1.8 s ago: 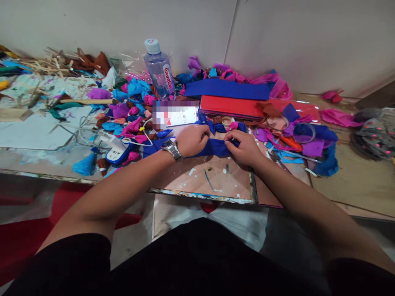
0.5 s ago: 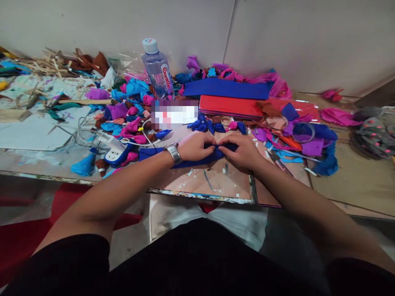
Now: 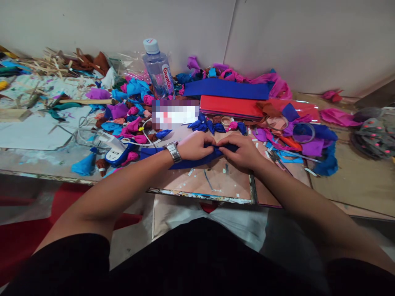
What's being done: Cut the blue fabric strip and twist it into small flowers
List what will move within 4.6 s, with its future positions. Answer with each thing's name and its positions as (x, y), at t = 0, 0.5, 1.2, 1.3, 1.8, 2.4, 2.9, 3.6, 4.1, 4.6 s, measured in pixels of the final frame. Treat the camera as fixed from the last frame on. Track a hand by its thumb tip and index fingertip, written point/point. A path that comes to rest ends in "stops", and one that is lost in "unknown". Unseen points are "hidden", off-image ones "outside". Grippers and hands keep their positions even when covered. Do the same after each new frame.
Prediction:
blue fabric strip: (211, 156) (212, 153) (211, 148) (211, 148) (211, 148) (212, 153) (213, 153) (213, 152) (214, 149) (215, 149)
left hand: (212, 148)/(214, 152) (209, 145)/(215, 147) (204, 141)/(206, 145) (203, 140)/(205, 145) (203, 141)/(204, 143) (214, 144)/(213, 149) (216, 145)/(214, 148) (219, 144)/(216, 147) stops

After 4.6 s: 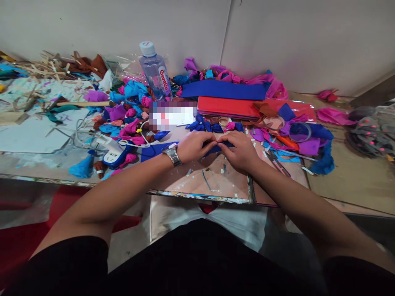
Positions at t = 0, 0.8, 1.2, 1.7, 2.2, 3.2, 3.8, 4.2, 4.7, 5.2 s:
left hand: (217, 143)/(214, 146) (215, 141)/(213, 145) (216, 146)/(215, 146) (210, 146)/(214, 148) (214, 145)/(213, 148) stops

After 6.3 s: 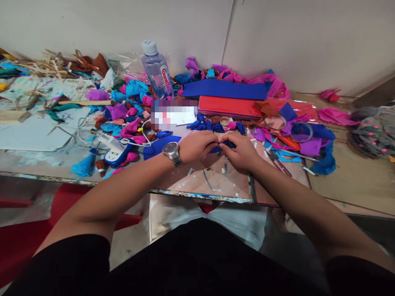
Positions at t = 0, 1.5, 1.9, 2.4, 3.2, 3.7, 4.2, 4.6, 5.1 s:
left hand: (217, 144)/(217, 145) (211, 144)/(211, 147) (214, 147)/(215, 147) (215, 149)/(215, 149) (204, 140)/(203, 142) (209, 146)/(207, 149) (199, 133)/(197, 136) (199, 133)/(200, 137) (212, 148)/(212, 151)
right hand: (220, 145)/(219, 146) (219, 147)/(218, 145) (219, 147)/(218, 147) (221, 146)/(221, 148) (225, 144)/(224, 145) (223, 145)/(222, 146) (230, 142)/(228, 142) (230, 142)/(228, 142) (222, 150)/(218, 148)

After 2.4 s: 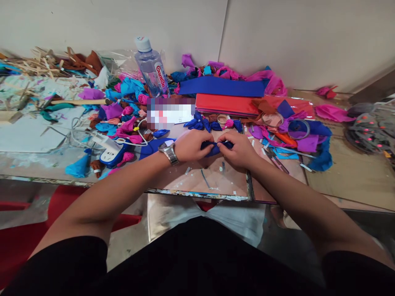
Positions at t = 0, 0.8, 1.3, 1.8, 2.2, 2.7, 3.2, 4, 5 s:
blue fabric strip: (213, 150) (209, 147) (210, 149) (207, 144) (206, 144) (211, 152) (209, 153) (193, 161) (193, 161)
left hand: (212, 147)/(212, 147) (201, 139)/(200, 141) (206, 144)/(205, 148) (196, 132)/(194, 135) (196, 132)/(197, 135) (209, 147)/(209, 150) (210, 147)/(207, 150) (208, 146)/(208, 151) (212, 144)/(206, 151)
right hand: (218, 144)/(218, 146) (222, 142)/(221, 143) (220, 144)/(219, 144) (227, 140)/(225, 140) (227, 140)/(225, 141) (219, 148)/(215, 146) (217, 148)/(215, 148) (215, 147)/(212, 145) (215, 146)/(213, 145)

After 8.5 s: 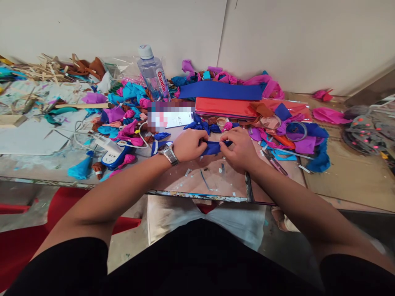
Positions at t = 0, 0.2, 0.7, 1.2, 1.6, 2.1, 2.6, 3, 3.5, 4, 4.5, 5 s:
blue fabric strip: (211, 149) (211, 149) (213, 151) (212, 151) (212, 153) (211, 154) (208, 156) (205, 155) (189, 164) stops
left hand: (204, 143)/(206, 144) (206, 145)/(207, 147) (211, 148)/(208, 151) (209, 150)/(207, 151) (211, 149)/(211, 150) (210, 149)/(209, 153) (210, 150)/(206, 156) (207, 149)/(209, 154) (211, 150)/(206, 155) (211, 151)/(205, 156) (211, 148)/(210, 154) (215, 145)/(206, 153)
right hand: (221, 143)/(220, 145) (219, 144)/(219, 146) (218, 145)/(218, 147) (216, 146)/(215, 147) (216, 146)/(216, 148) (216, 149)/(215, 147) stops

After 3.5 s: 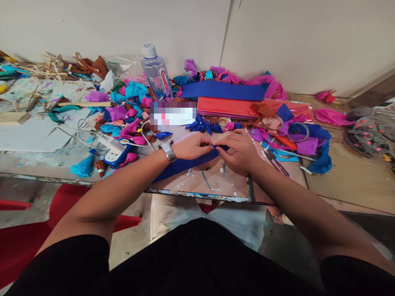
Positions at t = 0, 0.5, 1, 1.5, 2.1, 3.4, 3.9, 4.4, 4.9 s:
blue fabric strip: (191, 163) (192, 163) (191, 162) (190, 162) (191, 162) (215, 151) stops
left hand: (213, 149)/(207, 155) (213, 151)/(206, 156) (213, 147)/(211, 154) (217, 144)/(208, 153) (216, 145)/(210, 153) (216, 147)/(214, 149) stops

